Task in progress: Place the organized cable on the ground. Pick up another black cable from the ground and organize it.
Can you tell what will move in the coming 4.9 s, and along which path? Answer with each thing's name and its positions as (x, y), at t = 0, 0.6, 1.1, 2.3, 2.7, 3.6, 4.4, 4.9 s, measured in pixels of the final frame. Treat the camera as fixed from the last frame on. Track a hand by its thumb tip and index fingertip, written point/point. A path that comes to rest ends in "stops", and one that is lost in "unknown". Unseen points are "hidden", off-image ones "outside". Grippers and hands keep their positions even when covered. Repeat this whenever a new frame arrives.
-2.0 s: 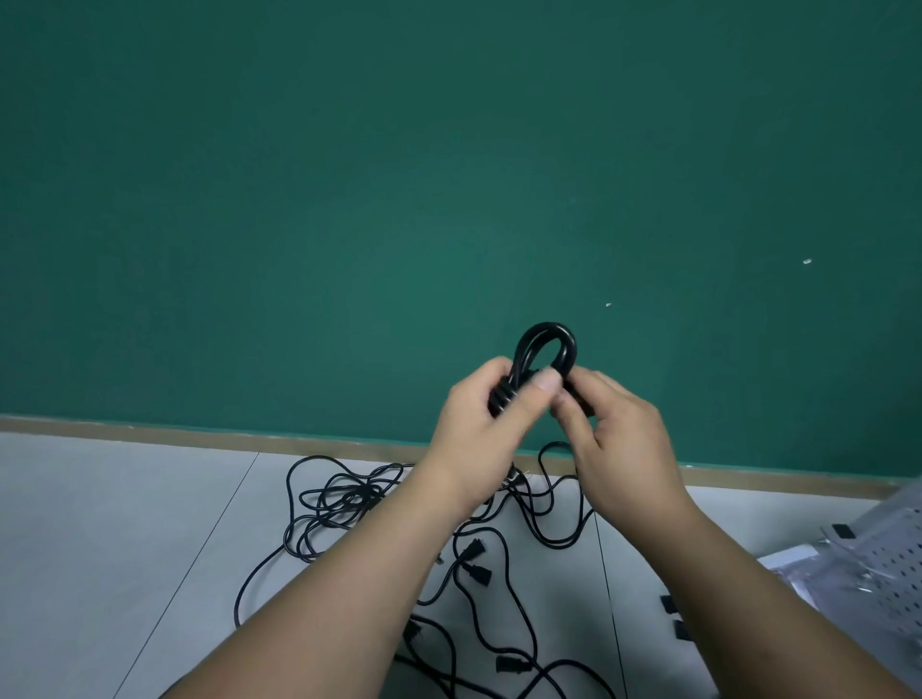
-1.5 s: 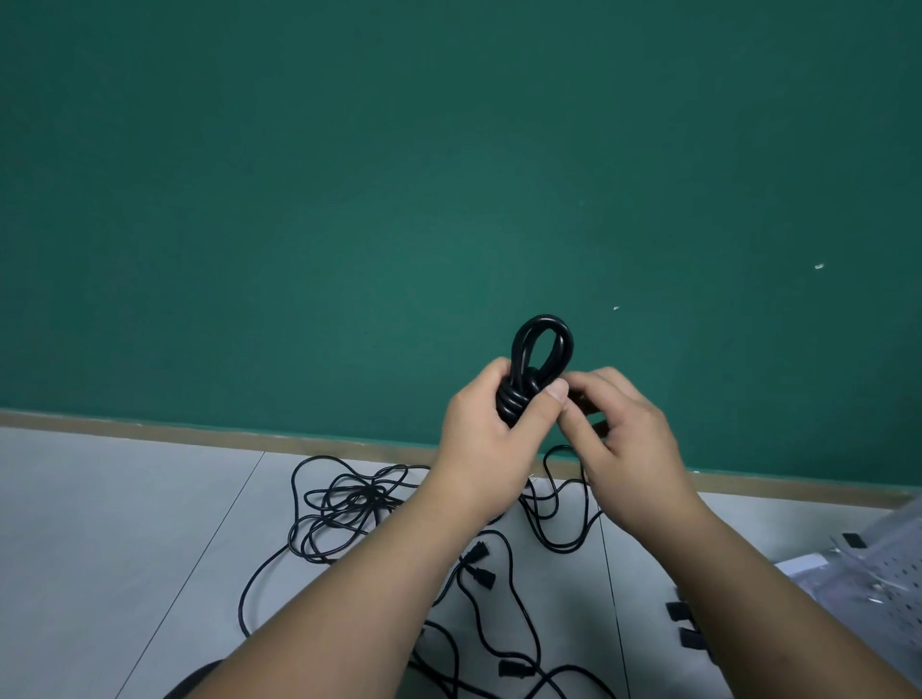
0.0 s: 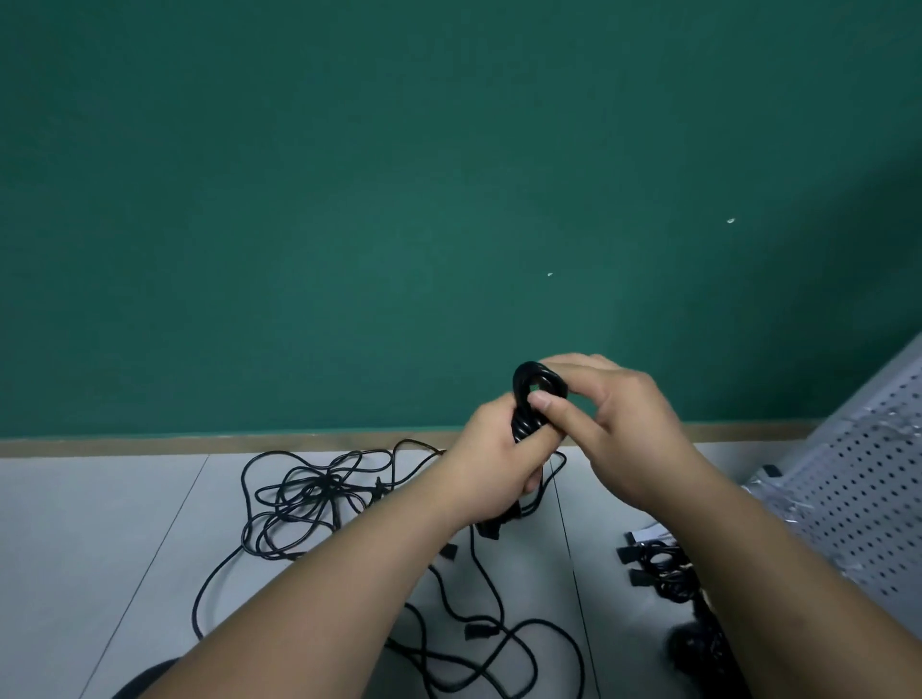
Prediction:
black power cable: (529, 421) (620, 527) (614, 588) (627, 563) (619, 569) stops
black power cable: (507, 656) (507, 656) (507, 656) (507, 656) (507, 656) (424, 621) (430, 647) (562, 510)
left hand: (558, 420)/(543, 432) (639, 524)/(622, 541) (604, 585)/(614, 586) (565, 616)/(558, 579) (464, 604)/(461, 561) (416, 643)/(418, 603) (460, 518)/(445, 487) (440, 307)/(454, 336)
right hand: (538, 396)/(523, 390) (635, 482)/(615, 512) (627, 600)/(610, 592) (636, 583)/(650, 568) (537, 588)/(538, 566) (499, 622)/(499, 599) (490, 495)/(482, 485) (504, 336)/(500, 334)

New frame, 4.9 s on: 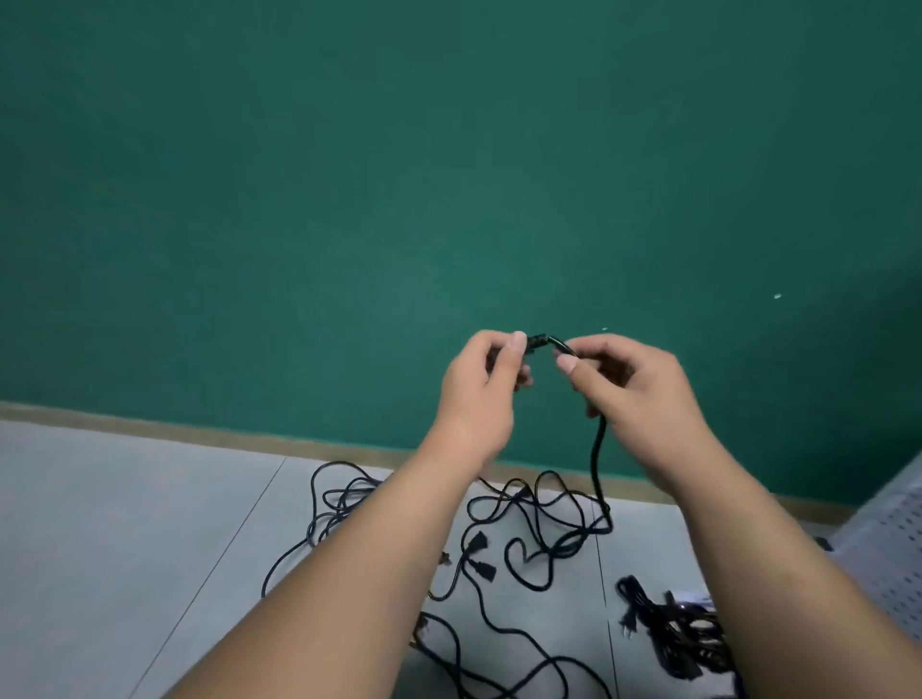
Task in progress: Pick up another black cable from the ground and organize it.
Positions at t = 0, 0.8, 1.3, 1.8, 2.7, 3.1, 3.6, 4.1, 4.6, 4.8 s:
black power cable: (596, 447) (527, 405) (559, 406) (553, 385) (559, 432) (554, 436) (560, 440) (502, 402) (432, 390) (507, 410)
left hand: (516, 337)/(523, 359) (473, 365)/(487, 384) (529, 392)/(532, 408) (530, 397)/(541, 417) (562, 422)/(579, 442) (562, 430)/(580, 445) (578, 416)/(554, 436) (506, 385)/(521, 390) (429, 358)/(441, 362) (504, 378)/(509, 405)
right hand: (563, 362)/(561, 360) (538, 414)/(532, 411) (541, 411)/(550, 401) (565, 359)/(548, 363) (575, 366)/(550, 361) (573, 363)/(555, 381) (610, 357)/(586, 379) (533, 402)/(503, 426) (540, 435)/(541, 447) (559, 392)/(560, 391)

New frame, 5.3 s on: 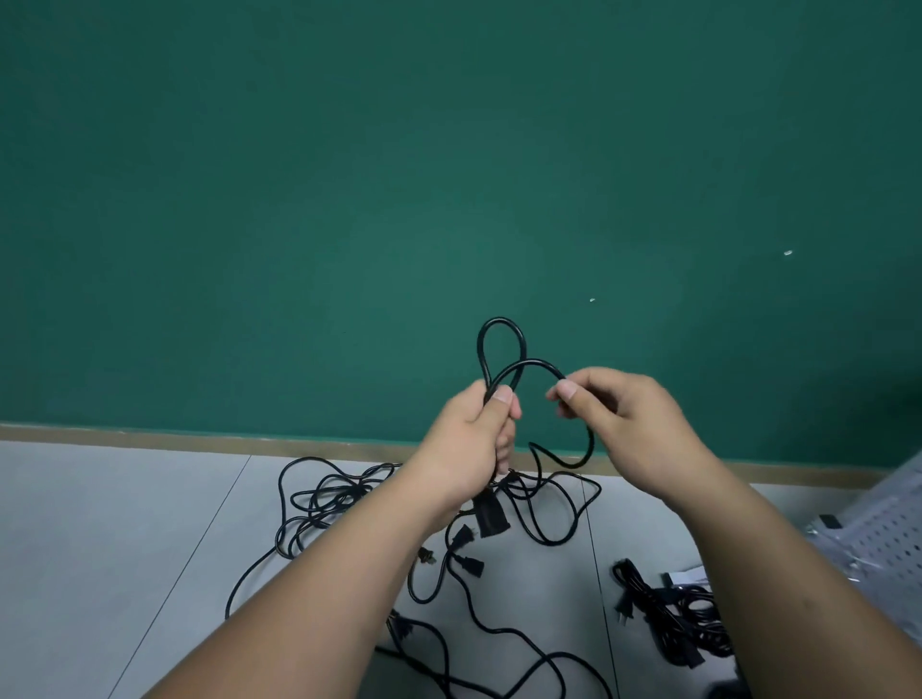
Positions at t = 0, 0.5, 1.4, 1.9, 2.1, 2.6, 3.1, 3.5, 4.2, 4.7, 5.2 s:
black power cable: (507, 404) (541, 440) (516, 429) (383, 380) (402, 387) (500, 396) (519, 423) (502, 409) (525, 441) (515, 422) (365, 361)
left hand: (504, 392)/(514, 419) (540, 421)/(551, 444) (537, 413)/(542, 434) (383, 337)/(397, 346) (405, 354)/(414, 370) (508, 383)/(504, 406) (524, 415)/(528, 436) (517, 390)/(512, 418) (551, 426)/(553, 456) (533, 386)/(531, 426) (370, 326)/(376, 353)
right hand: (559, 386)/(553, 401) (563, 361)/(561, 363) (555, 369)/(529, 374) (504, 453)/(504, 477) (540, 402)/(532, 415) (542, 377)/(536, 371) (539, 379)/(558, 386) (546, 381)/(534, 368) (550, 365)/(540, 367) (552, 359)/(523, 392) (526, 452)/(538, 464)

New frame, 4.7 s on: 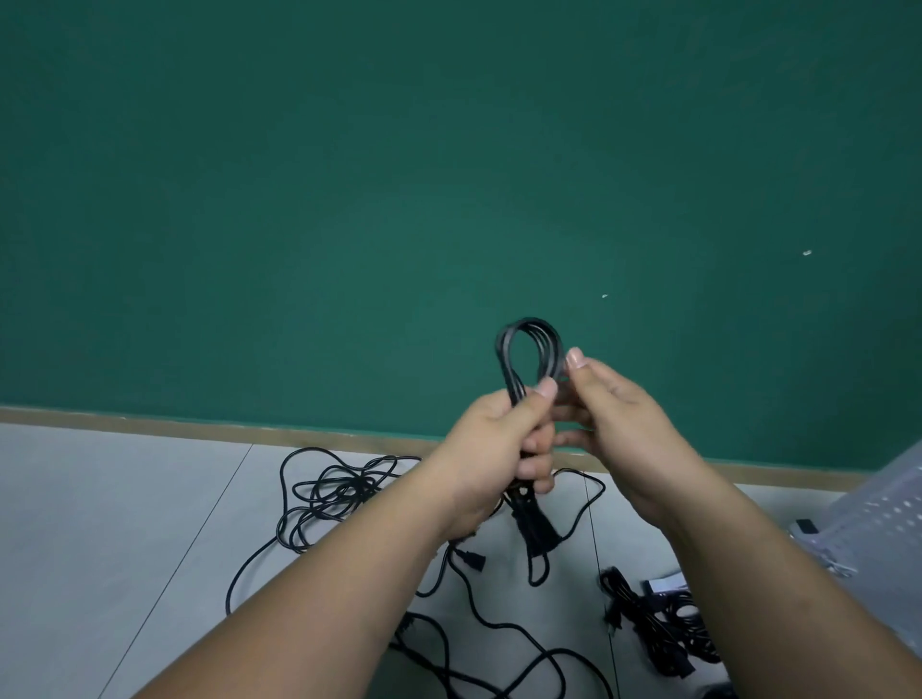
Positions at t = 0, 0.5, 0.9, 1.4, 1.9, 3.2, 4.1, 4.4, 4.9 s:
black power cable: (529, 418) (377, 352) (540, 415) (533, 419) (527, 421) (540, 463) (538, 434) (470, 375) (433, 360)
left hand: (548, 382)/(546, 423) (382, 316)/(387, 344) (565, 400)/(543, 441) (538, 404)/(538, 440) (543, 407)/(532, 441) (584, 463)/(558, 489) (551, 418)/(550, 442) (477, 342)/(486, 357) (448, 339)/(436, 364)
right hand: (569, 355)/(537, 388) (538, 449)/(550, 462) (576, 357)/(579, 366) (592, 354)/(585, 367) (568, 370)/(561, 372) (558, 375)/(557, 381) (570, 358)/(549, 363) (518, 401)/(470, 456) (532, 446)/(535, 455)

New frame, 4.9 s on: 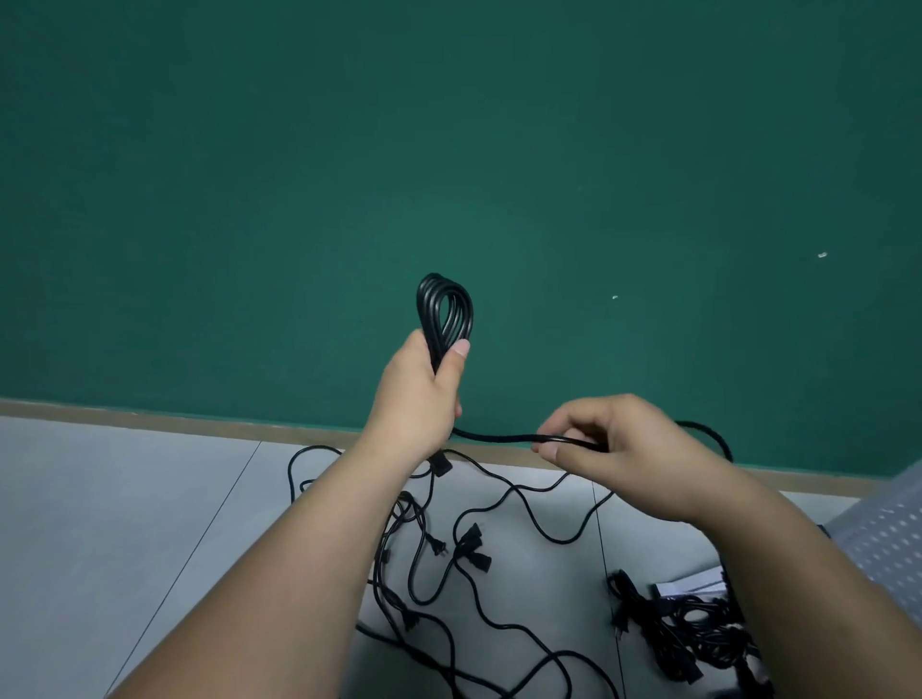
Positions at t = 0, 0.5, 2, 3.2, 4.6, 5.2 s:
black power cable: (444, 360) (564, 430) (553, 437) (526, 406) (489, 404) (541, 470)
left hand: (458, 339)/(447, 364) (595, 451)/(587, 442) (574, 430)/(583, 427) (547, 396)/(559, 416) (502, 416)/(486, 432) (535, 493)/(531, 472)
right hand: (542, 447)/(546, 457) (562, 407)/(604, 387) (557, 365)/(548, 365) (532, 393)/(521, 393) (533, 436)/(538, 463) (535, 451)/(556, 434)

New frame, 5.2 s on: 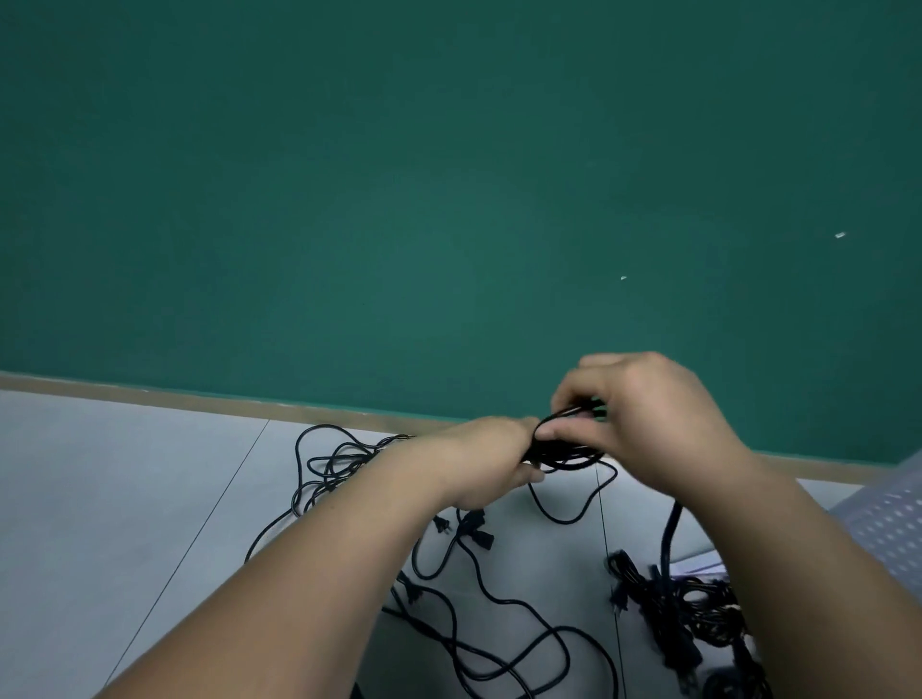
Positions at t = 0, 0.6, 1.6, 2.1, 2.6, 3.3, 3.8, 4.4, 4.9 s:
black power cable: (545, 447) (530, 378) (537, 432) (579, 451) (557, 374) (540, 396) (590, 440) (549, 356) (551, 357)
left hand: (538, 469)/(535, 450) (546, 400)/(522, 373) (547, 448)/(523, 437) (585, 464)/(546, 464) (564, 384)/(551, 354) (530, 419)/(523, 413) (603, 443)/(556, 448) (537, 346)/(543, 347) (536, 342)/(537, 375)
right hand: (538, 427)/(560, 411) (564, 390)/(569, 414) (538, 416)/(550, 415) (616, 410)/(617, 416) (580, 393)/(569, 416) (553, 409)/(555, 414) (622, 394)/(629, 396) (582, 387)/(587, 381) (586, 364)/(571, 353)

